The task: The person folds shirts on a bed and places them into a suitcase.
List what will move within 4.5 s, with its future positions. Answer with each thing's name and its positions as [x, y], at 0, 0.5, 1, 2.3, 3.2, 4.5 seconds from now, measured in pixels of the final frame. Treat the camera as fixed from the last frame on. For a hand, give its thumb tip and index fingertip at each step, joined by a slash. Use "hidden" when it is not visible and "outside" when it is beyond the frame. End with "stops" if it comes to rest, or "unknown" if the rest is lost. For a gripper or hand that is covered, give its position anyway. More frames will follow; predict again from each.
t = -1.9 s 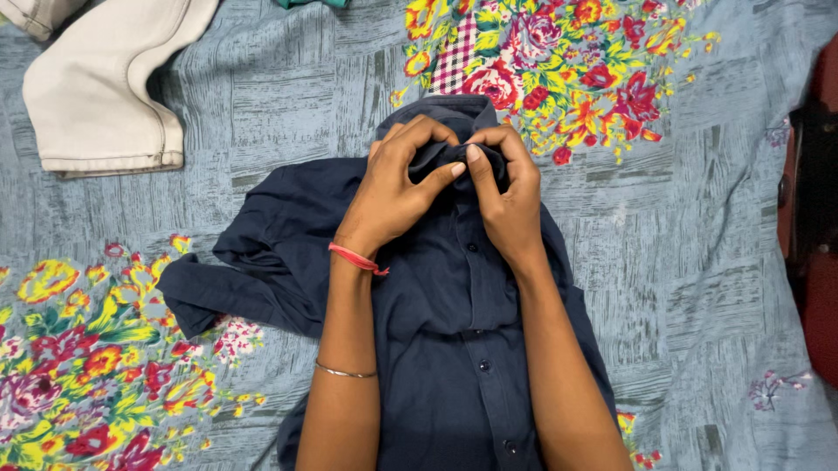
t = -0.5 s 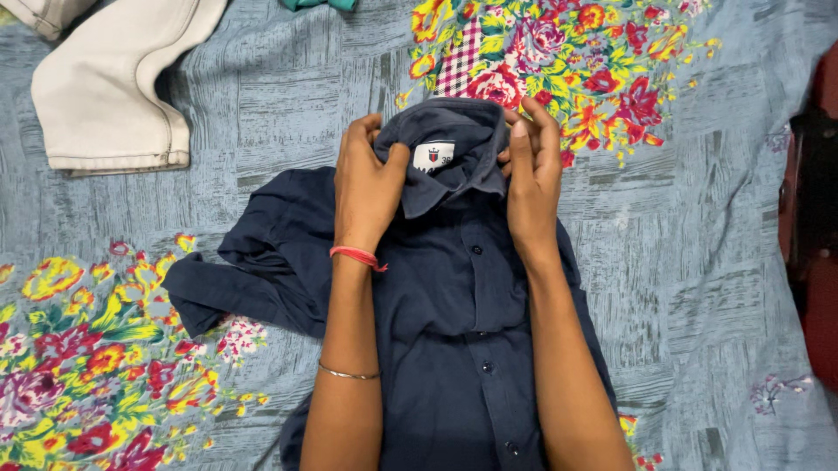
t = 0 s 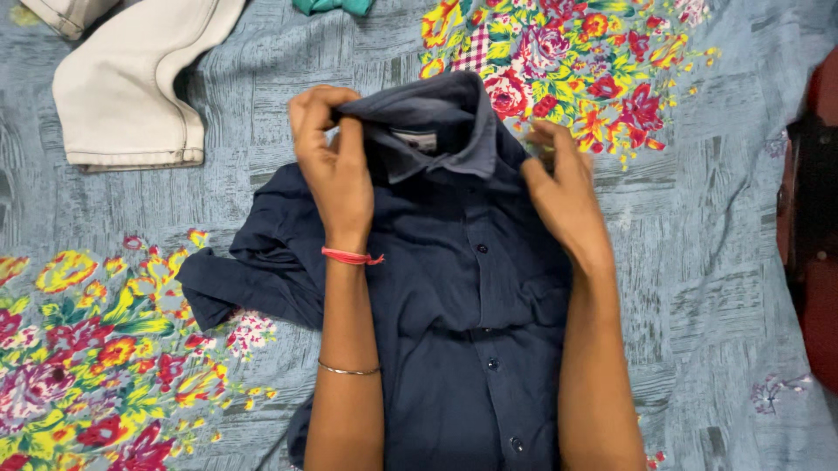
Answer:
navy blue button-up shirt: [452, 307] [454, 323] [655, 237] [430, 143] [361, 215] [368, 245]
left hand: [353, 118]/[357, 106] [457, 121]/[457, 116] [616, 171]/[620, 103] [310, 188]/[357, 156] [134, 238]/[172, 209] outside
right hand: [528, 157]/[537, 117] [456, 233]/[447, 174] outside [434, 266]/[452, 235] outside [537, 156]/[599, 48]

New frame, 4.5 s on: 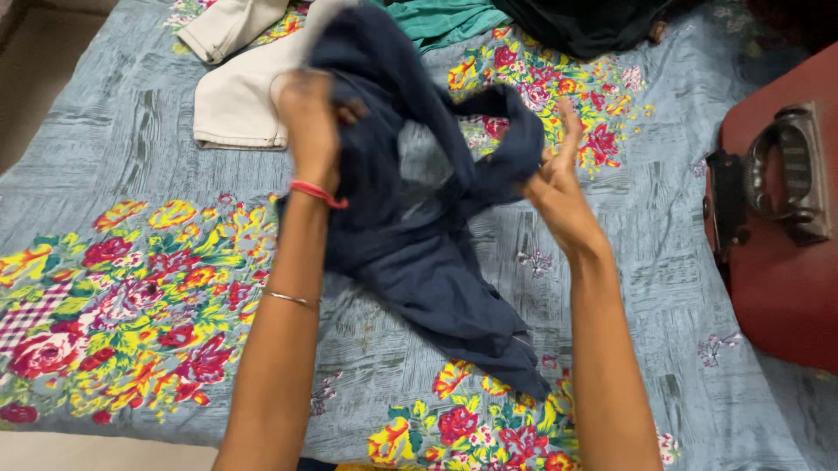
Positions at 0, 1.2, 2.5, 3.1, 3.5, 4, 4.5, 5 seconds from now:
navy blue button-up shirt: [399, 235] [335, 198] [463, 210] [455, 225] [453, 237] [455, 233] [472, 241] [481, 145]
left hand: [326, 73]/[327, 78] [14, 293]/[50, 274] [316, 198]/[318, 212] [264, 205]/[262, 230] [266, 172]/[260, 188] [391, 148]/[374, 135] [335, 150]/[314, 153] [389, 100]/[353, 26]
right hand: [515, 174]/[546, 119] [442, 220]/[444, 220] [581, 286]/[579, 265] [613, 212]/[630, 199] [628, 210]/[657, 195] [615, 213]/[627, 210] [690, 215]/[689, 223] [610, 156]/[638, 108]

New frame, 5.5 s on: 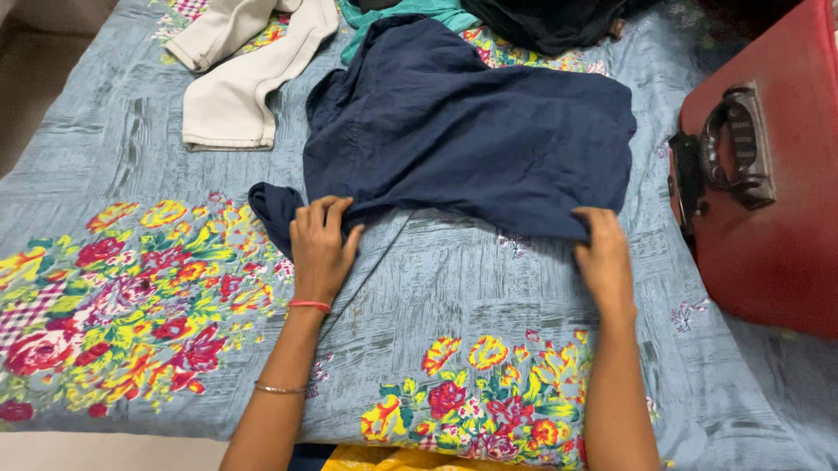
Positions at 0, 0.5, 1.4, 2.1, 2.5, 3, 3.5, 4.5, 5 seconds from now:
navy blue button-up shirt: [465, 144] [470, 158] [466, 161] [468, 162] [468, 162] [469, 159] [466, 154] [450, 154] [457, 168]
left hand: [361, 228]/[347, 197] [346, 255]/[351, 235] [351, 263]/[357, 246] [355, 263]/[358, 245] [352, 264]/[359, 246] [351, 263]/[351, 237] [318, 213]/[323, 224] [327, 306]/[307, 291] [341, 321]/[313, 324]
right hand: [583, 242]/[577, 207] [603, 259]/[616, 219] [666, 241]/[679, 221] [637, 251]/[655, 238] [637, 240]/[660, 240] [706, 237]/[716, 250] [662, 214]/[659, 222] [635, 239]/[653, 233] [656, 256]/[669, 243]

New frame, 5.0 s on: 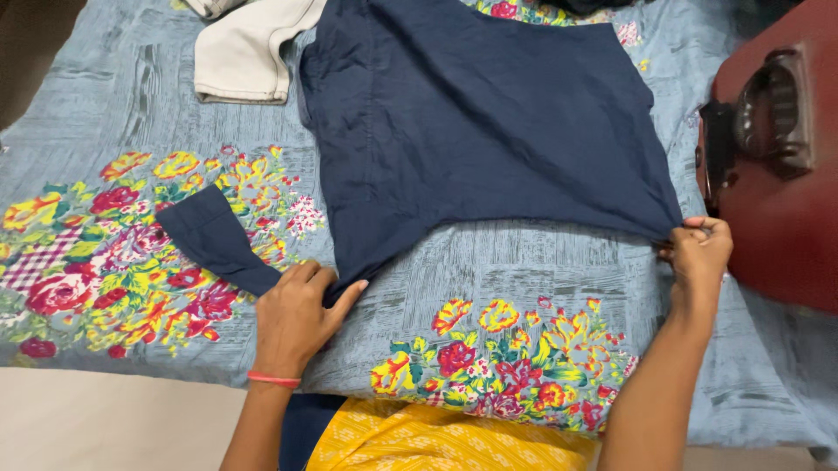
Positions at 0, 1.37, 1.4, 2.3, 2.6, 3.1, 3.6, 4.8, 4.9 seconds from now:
navy blue button-up shirt: [478, 131] [477, 155] [478, 156] [487, 156] [487, 156] [488, 157] [491, 178] [493, 148] [495, 149]
left hand: [356, 280]/[327, 283] [310, 264]/[305, 241] [311, 267]/[308, 245] [368, 211]/[341, 172] [428, 308]/[425, 236] [364, 302]/[367, 244] [340, 286]/[373, 250] [367, 211]/[355, 215] [354, 222]/[358, 229]
right hand: [675, 232]/[690, 219] [660, 269]/[684, 263] [660, 269]/[683, 264] [590, 238]/[627, 211] [607, 299]/[620, 238] [651, 295]/[627, 242] [677, 334]/[634, 277] [674, 252]/[693, 251] [664, 272]/[651, 283]

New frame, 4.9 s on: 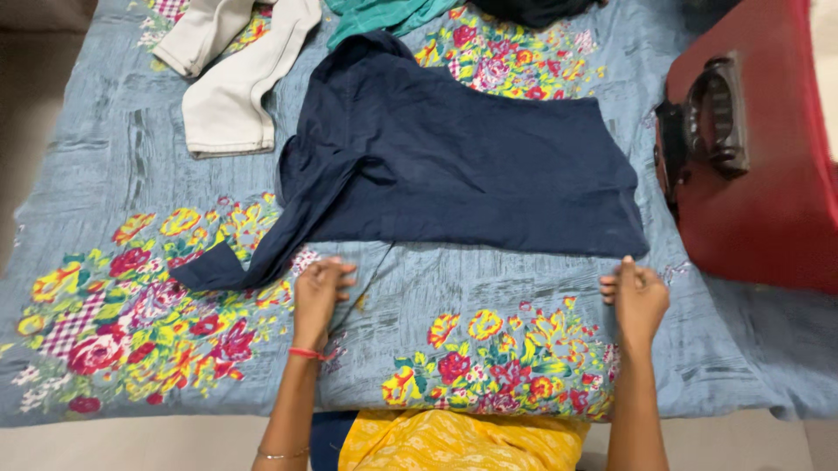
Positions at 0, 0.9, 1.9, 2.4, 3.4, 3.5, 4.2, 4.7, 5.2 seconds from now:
navy blue button-up shirt: [456, 167] [446, 213] [447, 223] [458, 219] [456, 215] [452, 219] [451, 224] [445, 220] [459, 215]
left hand: [334, 253]/[340, 258] [285, 285]/[273, 278] [422, 212]/[400, 170] [408, 195]/[393, 158] [226, 306]/[234, 290] [216, 297]/[217, 280] [451, 293]/[466, 271] [305, 253]/[350, 240] [338, 264]/[350, 257]
right hand: [625, 259]/[616, 269] [640, 278]/[649, 273] [592, 134]/[603, 136] [517, 186]/[547, 151] [420, 252]/[435, 216] [420, 253]/[436, 218] [495, 253]/[483, 233] [650, 220]/[657, 194] [648, 220]/[657, 211]

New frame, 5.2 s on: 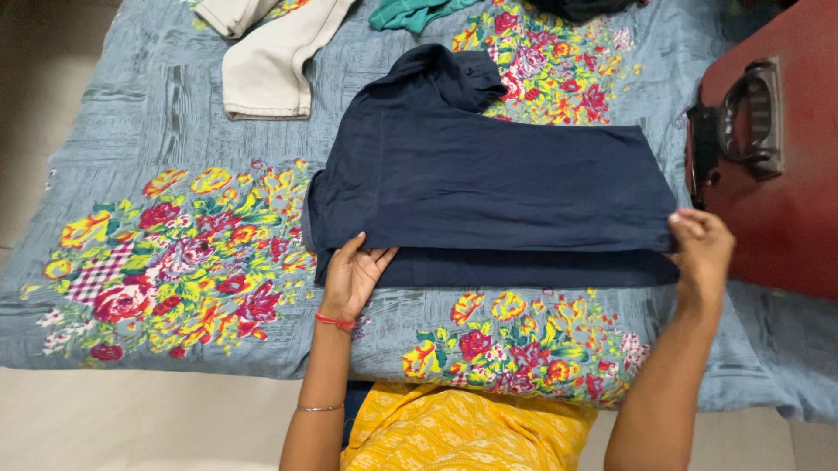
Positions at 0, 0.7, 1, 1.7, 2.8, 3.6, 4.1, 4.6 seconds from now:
navy blue button-up shirt: [484, 196] [484, 202] [481, 204] [482, 201] [484, 221] [476, 234] stops
left hand: [361, 233]/[374, 227] [341, 265]/[355, 260] [339, 269]/[363, 274] [392, 284]/[372, 232] [328, 305]/[377, 261] [479, 243]/[474, 203] [495, 218]/[496, 181] [438, 164]/[451, 127]
right hand: [671, 219]/[681, 212] [667, 242]/[688, 227] [661, 243]/[680, 232] [601, 260]/[618, 225] [689, 325]/[640, 269] [567, 233]/[586, 198] [594, 211]/[603, 187] [623, 190]/[619, 164]

